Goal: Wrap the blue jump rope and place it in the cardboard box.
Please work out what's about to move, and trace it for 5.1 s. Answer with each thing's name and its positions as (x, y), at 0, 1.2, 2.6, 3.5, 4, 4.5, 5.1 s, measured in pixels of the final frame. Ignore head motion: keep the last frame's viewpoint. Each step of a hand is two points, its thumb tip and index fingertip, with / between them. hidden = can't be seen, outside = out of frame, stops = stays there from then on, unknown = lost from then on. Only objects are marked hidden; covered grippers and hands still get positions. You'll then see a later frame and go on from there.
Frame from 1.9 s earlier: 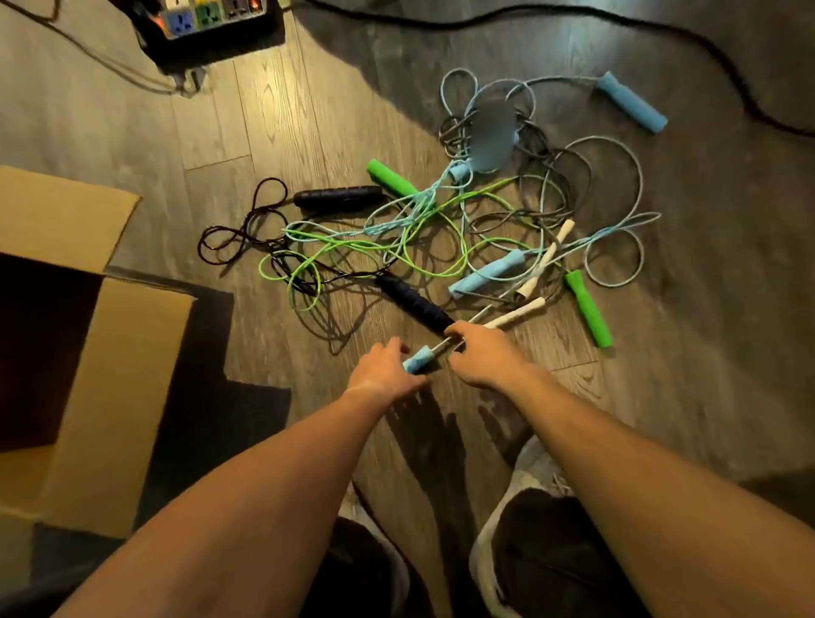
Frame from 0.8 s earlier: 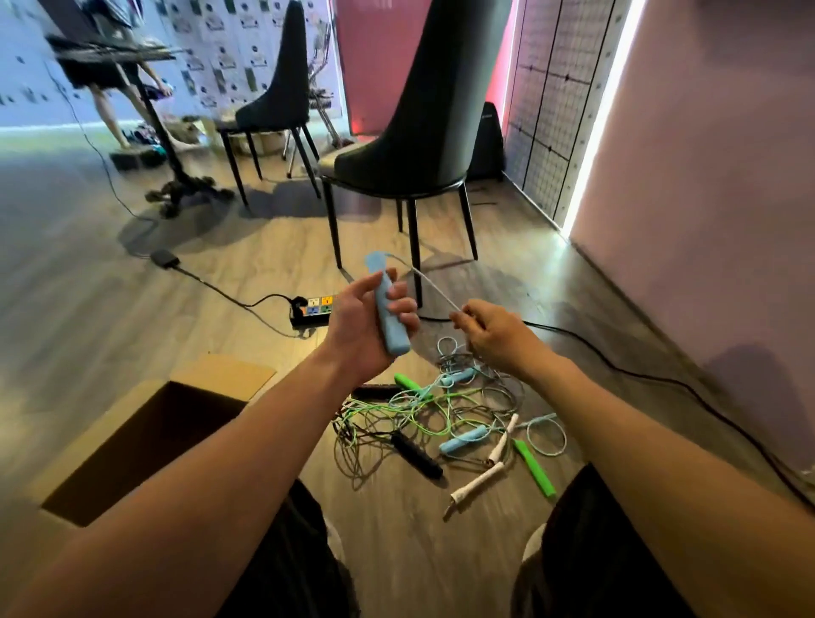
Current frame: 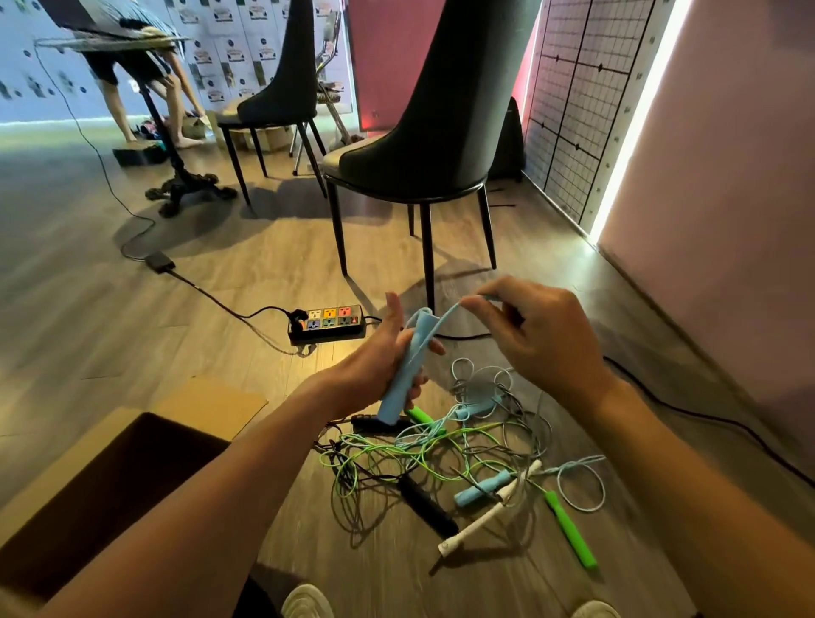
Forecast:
blue jump rope: (407, 364) (343, 295) (365, 309) (318, 285) (397, 372) (383, 302) (354, 295)
left hand: (405, 299)/(445, 366) (342, 266)/(362, 286) (368, 292)/(386, 321) (298, 263)/(325, 260) (418, 331)/(420, 386) (371, 275)/(399, 270) (368, 298)/(371, 309)
right hand: (470, 301)/(477, 301) (447, 343)/(459, 353) (456, 314)/(477, 336) (441, 379)/(475, 410) (460, 319)/(493, 338) (449, 344)/(471, 379) (450, 346)/(441, 365)

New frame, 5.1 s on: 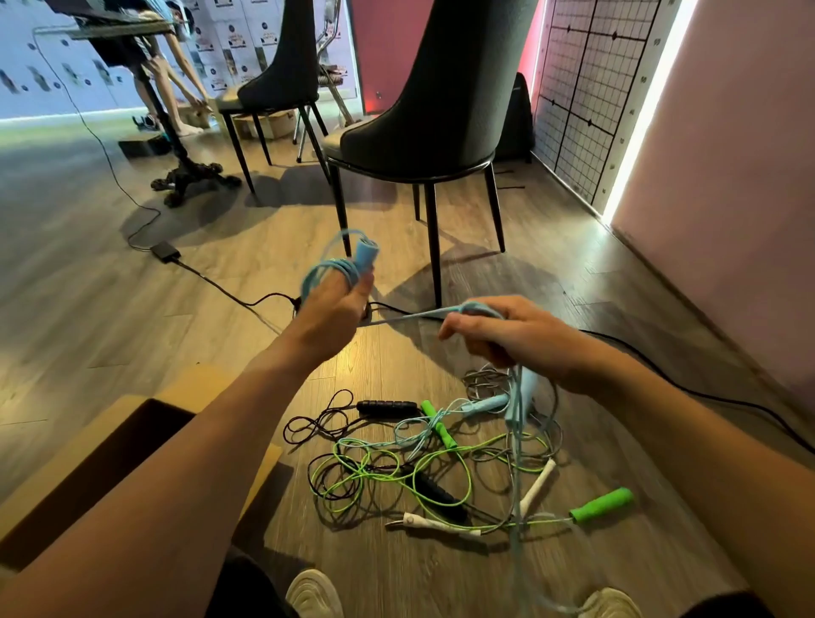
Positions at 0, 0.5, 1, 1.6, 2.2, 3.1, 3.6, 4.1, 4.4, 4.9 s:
blue jump rope: (349, 269) (405, 354) (334, 278) (280, 279) (287, 283) (314, 276) (389, 285) (341, 255) (416, 341) (342, 246)
left hand: (366, 273)/(370, 286) (430, 299)/(416, 372) (324, 229)/(341, 245) (250, 242)/(269, 250) (258, 246)/(281, 252) (307, 237)/(331, 245) (377, 242)/(402, 251) (370, 268)/(379, 280) (434, 286)/(440, 356) (304, 221)/(337, 223)
right hand: (452, 320)/(443, 341) (527, 238)/(459, 318) (484, 324)/(474, 328) (500, 292)/(497, 310) (496, 298)/(496, 318) (495, 399)/(520, 343) (429, 331)/(427, 350) (424, 337)/(447, 359) (466, 286)/(482, 291) (413, 353)/(430, 379)

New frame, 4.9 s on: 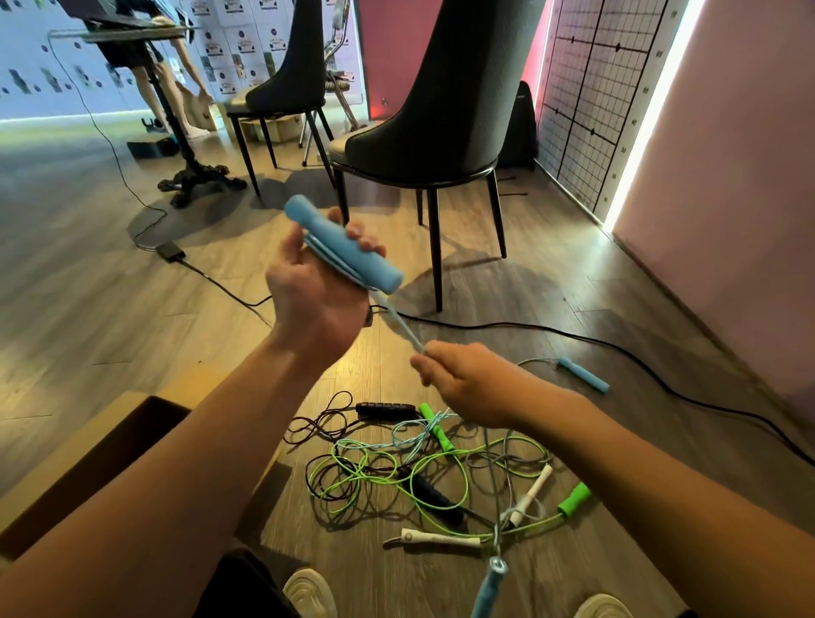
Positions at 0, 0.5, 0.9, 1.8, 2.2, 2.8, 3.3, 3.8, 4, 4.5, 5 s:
blue jump rope: (344, 248) (337, 263) (404, 337) (319, 272) (364, 309) (365, 269) (332, 266) (395, 318) (361, 263) (363, 307) (379, 300)
left hand: (308, 224)/(339, 226) (358, 268)/(364, 290) (424, 270)/(426, 347) (325, 247)/(344, 256) (381, 285)/(395, 315) (355, 235)/(376, 235) (335, 245)/(357, 252) (406, 267)/(421, 309) (342, 224)/(372, 230) (377, 282)/(387, 305) (384, 237)/(390, 285)
right hand: (411, 354)/(427, 380) (416, 316)/(444, 344) (475, 289)/(487, 301) (435, 346)/(459, 372) (447, 307)/(484, 333) (458, 313)/(490, 357) (429, 337)/(441, 358) (461, 282)/(485, 324) (439, 332)/(462, 370) (443, 315)/(446, 323) (452, 301)/(485, 344)

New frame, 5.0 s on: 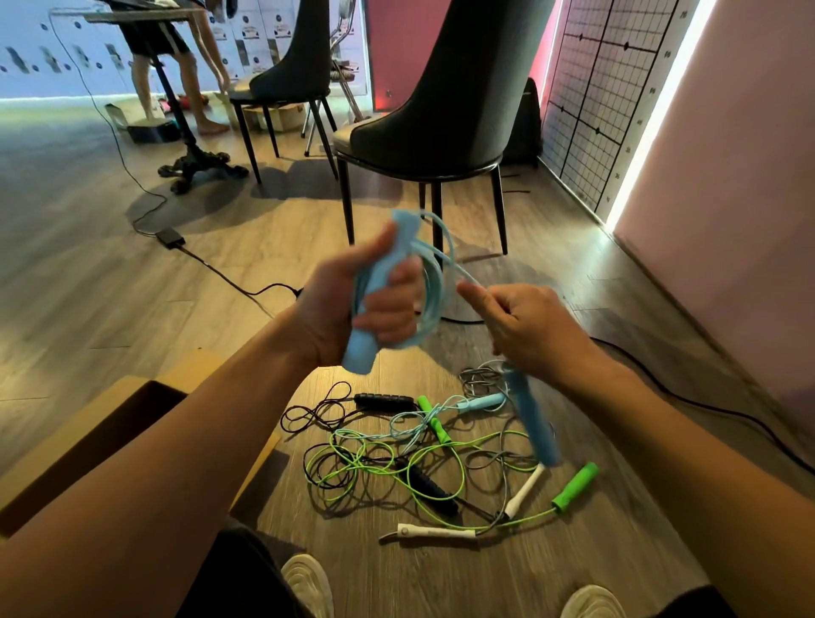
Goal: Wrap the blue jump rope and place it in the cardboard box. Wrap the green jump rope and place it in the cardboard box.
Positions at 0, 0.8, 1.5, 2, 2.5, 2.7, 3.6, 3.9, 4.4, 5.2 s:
blue jump rope: (388, 287) (367, 299) (356, 296) (219, 317) (121, 438) (134, 469) (174, 493) (178, 499) (170, 495) (181, 488)
left hand: (397, 223)/(401, 271) (385, 249)/(386, 285) (360, 241)/(355, 286) (198, 260)/(205, 302) (108, 410)/(126, 428) (116, 453)/(131, 465) (151, 477)/(154, 489) (160, 497)/(158, 497) (166, 508)/(156, 518) (336, 394)/(332, 399)
right hand: (460, 290)/(490, 335) (456, 322)/(459, 291) (375, 251)/(369, 271) (232, 288)/(229, 277) (115, 419)/(117, 387) (129, 451)/(130, 421) (174, 480)/(178, 456) (178, 485)/(188, 471) (179, 495)/(196, 469) (378, 384)/(374, 380)

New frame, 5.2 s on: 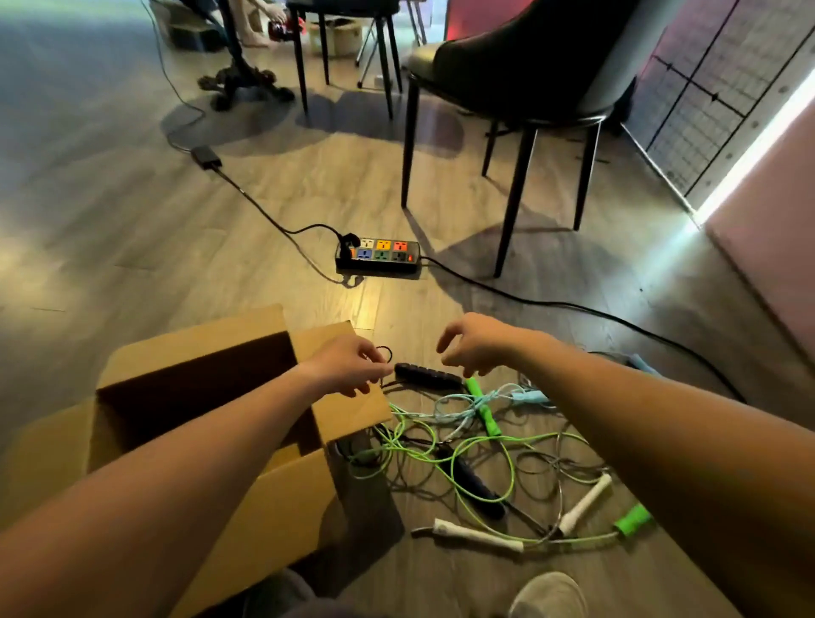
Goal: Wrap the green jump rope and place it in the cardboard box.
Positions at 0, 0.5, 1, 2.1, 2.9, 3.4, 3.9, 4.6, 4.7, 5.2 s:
green jump rope: (446, 452) (456, 451) (517, 369) (685, 310) (626, 371) (617, 246) (529, 187) (547, 246) (557, 306) (514, 182)
left hand: (398, 370)/(390, 373) (430, 474)/(427, 459) (521, 347)/(518, 350) (683, 243)/(704, 161) (676, 198)/(674, 150) (620, 269)/(601, 280) (627, 48)/(621, 89) (601, 203)/(572, 253) (637, 233)/(585, 326) (527, 52)/(607, 95)
right hand: (450, 365)/(442, 359) (441, 479)/(438, 464) (520, 362)/(535, 373) outside/(767, 237) (743, 220)/(729, 266) outside (745, 269)/(730, 306) (768, 226)/(753, 235) (785, 206)/(766, 213) (718, 317)/(716, 308)

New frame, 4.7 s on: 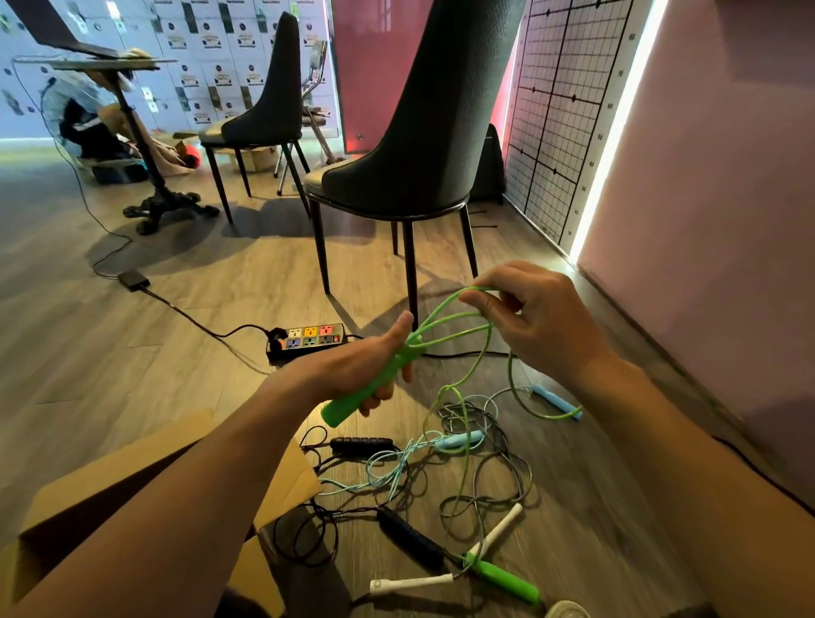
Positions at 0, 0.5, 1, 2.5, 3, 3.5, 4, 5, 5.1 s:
green jump rope: (388, 370) (338, 294) (312, 301) (273, 313) (304, 304) (407, 374) (323, 287) (388, 360) (378, 345)
left hand: (408, 317)/(406, 380) (303, 236)/(341, 259) (314, 270)/(322, 279) (224, 293)/(254, 296) (301, 267)/(313, 280) (438, 304)/(436, 376) (300, 264)/(318, 253) (415, 302)/(416, 362) (390, 276)/(399, 334)
right hand: (463, 294)/(469, 295) (492, 355)/(481, 351) (496, 357)/(474, 367) (463, 319)/(464, 330) (449, 323)/(467, 335) (477, 276)/(504, 297) (441, 348)/(457, 372) (444, 317)/(457, 320) (446, 321)/(458, 320)

